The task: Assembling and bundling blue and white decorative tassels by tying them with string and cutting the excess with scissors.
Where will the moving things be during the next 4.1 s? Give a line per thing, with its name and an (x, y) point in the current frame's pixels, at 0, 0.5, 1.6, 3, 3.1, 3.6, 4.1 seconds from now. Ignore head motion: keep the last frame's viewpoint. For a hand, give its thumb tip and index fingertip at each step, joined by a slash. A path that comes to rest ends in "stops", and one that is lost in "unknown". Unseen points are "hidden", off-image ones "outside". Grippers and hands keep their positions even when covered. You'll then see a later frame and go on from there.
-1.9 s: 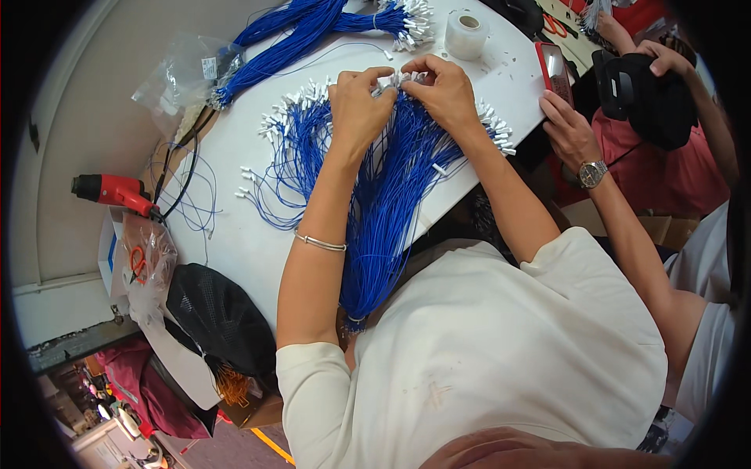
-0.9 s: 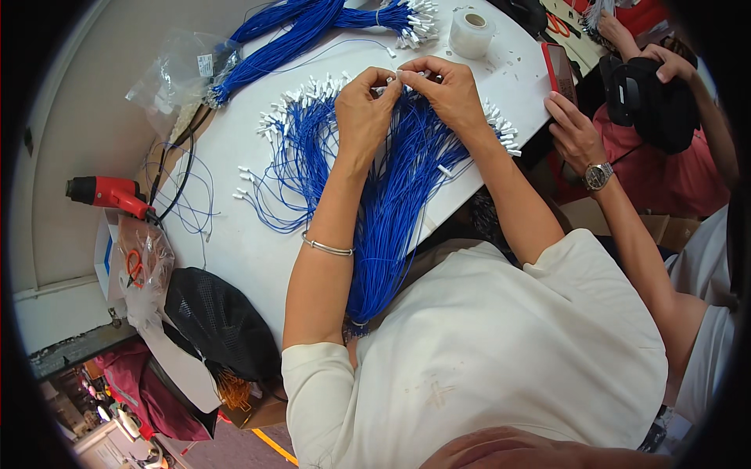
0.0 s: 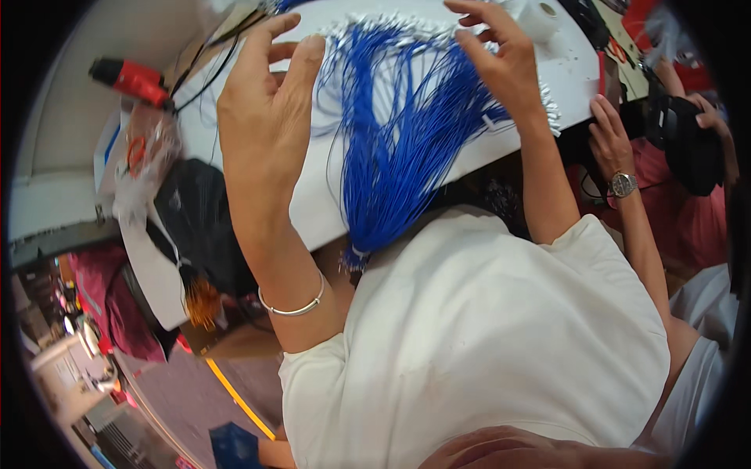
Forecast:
blue wire bundle with white tips: (397, 129) (383, 139) hidden outside outside outside (363, 49)
left hand: (331, 47)/(304, 24) (369, 242)/(327, 221) unknown
right hand: (461, 39)/(449, 13) (432, 77)/(416, 52) unknown

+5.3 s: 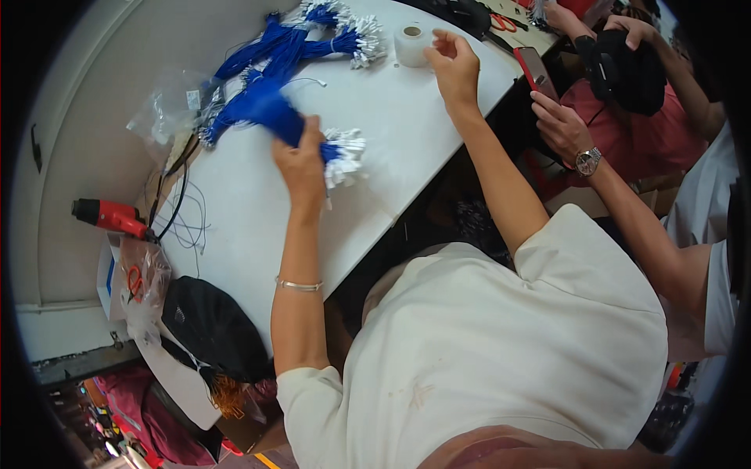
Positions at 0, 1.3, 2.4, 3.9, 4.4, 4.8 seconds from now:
blue wire bundle with white tips: (270, 111) (284, 140) (280, 140) (247, 158) (264, 159) (291, 155)
roll of clear plastic film: (412, 43) (333, 138) (349, 136) (280, 175) (313, 200) (201, 182)
left hand: (319, 123)/(309, 119) (325, 162)/(320, 162) (329, 163)/(318, 157) (269, 201)/(267, 204) (279, 206)/(276, 207) (284, 197)/(279, 192)
right hand: (421, 53)/(430, 38) (337, 161)/(335, 117) (342, 132)/(341, 129) (294, 166)/(275, 138) (353, 224)/(298, 176) (211, 202)/(214, 177)

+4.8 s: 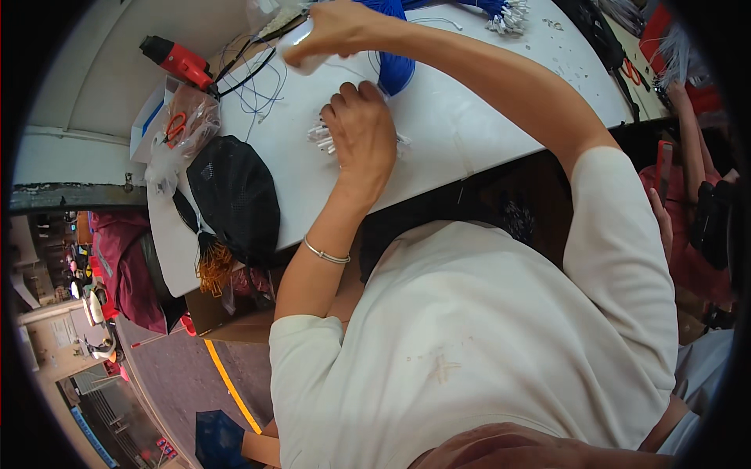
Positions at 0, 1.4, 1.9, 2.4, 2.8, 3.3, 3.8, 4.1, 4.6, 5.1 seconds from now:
blue wire bundle with white tips: (397, 73) (352, 44) (389, 55) (384, 83) (344, 113) (389, 51) stops
roll of clear plastic film: (305, 47) (400, 9) (320, 65) (269, 91) stops
orange-handled scissors: (174, 129) (174, 129) (174, 129) (174, 129) (206, 101) (311, 39) (303, 66) (319, 62) (343, 60) (341, 60)
left hand: (370, 108)/(368, 101) (346, 96)/(345, 90) (363, 84)/(358, 74) (381, 91)/(379, 81) stops
right hand: (298, 77)/(310, 57) (468, 38)/(407, 2) (294, 61)/(315, 54) (191, 108)/(198, 97) (180, 115)/(179, 105) (332, 47)/(338, 31) (316, 85)/(319, 68) (337, 78)/(338, 62) (352, 54)/(350, 44) (360, 66)/(357, 57)

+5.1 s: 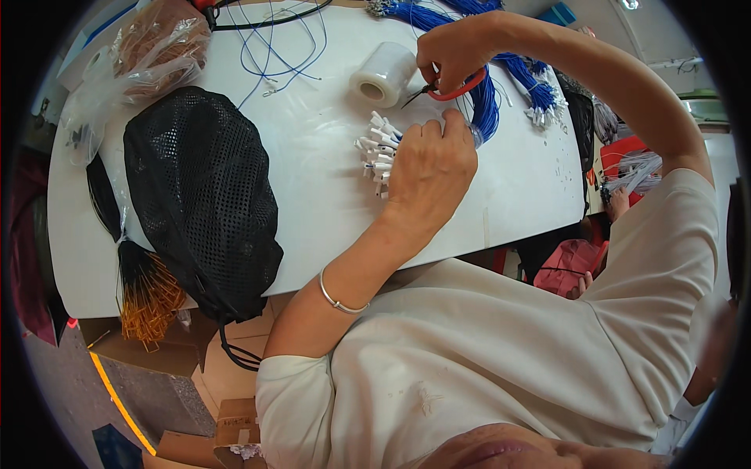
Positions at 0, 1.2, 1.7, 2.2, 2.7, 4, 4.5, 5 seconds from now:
blue wire bundle with white tips: (485, 108) (494, 110) (489, 102) (395, 153) (451, 90) (510, 132) (522, 120) (503, 128)
orange-handled scissors: (446, 87) (443, 91) (441, 79) (166, 27) (183, 22) stops
left hand: (443, 140)/(448, 132) (457, 142)/(460, 141) (457, 146)/(462, 144) (446, 158)/(449, 150) (451, 129)/(457, 118) (493, 143)/(490, 139) (496, 142)/(497, 141) (493, 158)/(501, 146)
right hand: (429, 93)/(423, 79) (427, 120)/(433, 104) (429, 95)/(419, 83) (179, 19)/(156, 22) (491, 103)/(478, 86) (527, 155)/(527, 146) (513, 171)/(519, 162) (536, 159)/(541, 146)

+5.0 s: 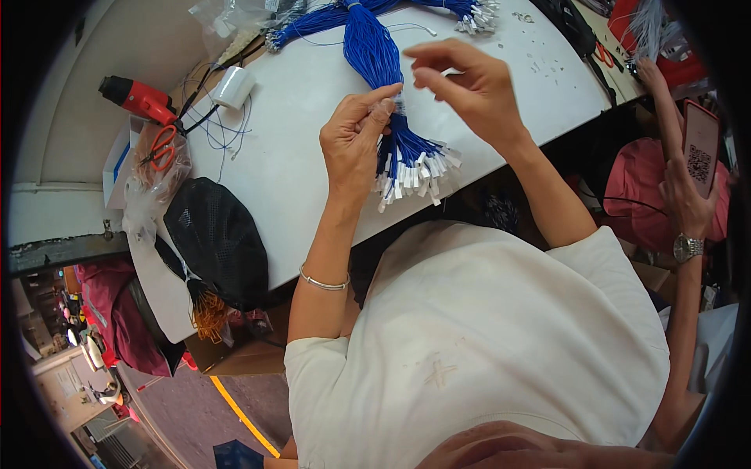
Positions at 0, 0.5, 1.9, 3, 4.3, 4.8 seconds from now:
blue wire bundle with white tips: (381, 73) (378, 69) (368, 58) outside (378, 4) (375, 15)
left hand: (390, 105)/(396, 87) (379, 99)/(384, 82) (363, 109)/(367, 104) (353, 45)/(365, 48) (288, 43)/(275, 30) (296, 60)/(279, 43)
right hand: (415, 79)/(406, 65) (397, 89)/(391, 87) (384, 92)/(382, 89) outside outside outside

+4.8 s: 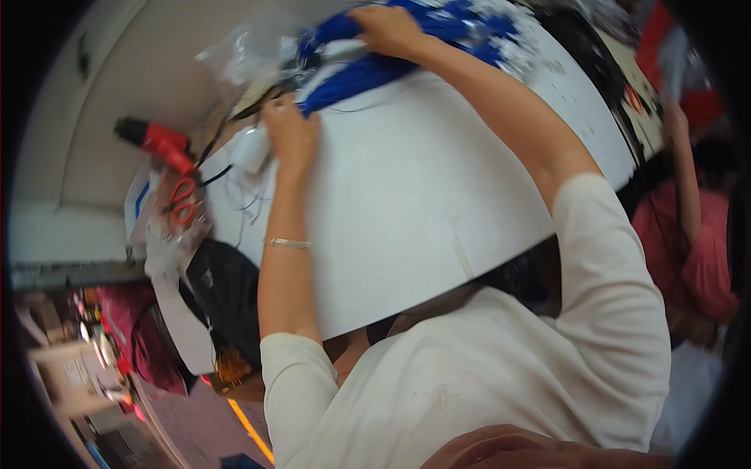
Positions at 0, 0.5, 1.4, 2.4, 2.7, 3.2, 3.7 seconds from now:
blue wire bundle with white tips: (393, 61) (399, 42) stops
open cardboard box: hidden (562, 273) hidden (569, 283) (564, 289) (554, 294) (559, 297)
left hand: (312, 113)/(294, 94) (450, 142)/(442, 106) (495, 231)/(536, 194) (530, 287)/(533, 284) (527, 308)/(532, 304) (504, 297)/(503, 296) (507, 305)/(506, 310)

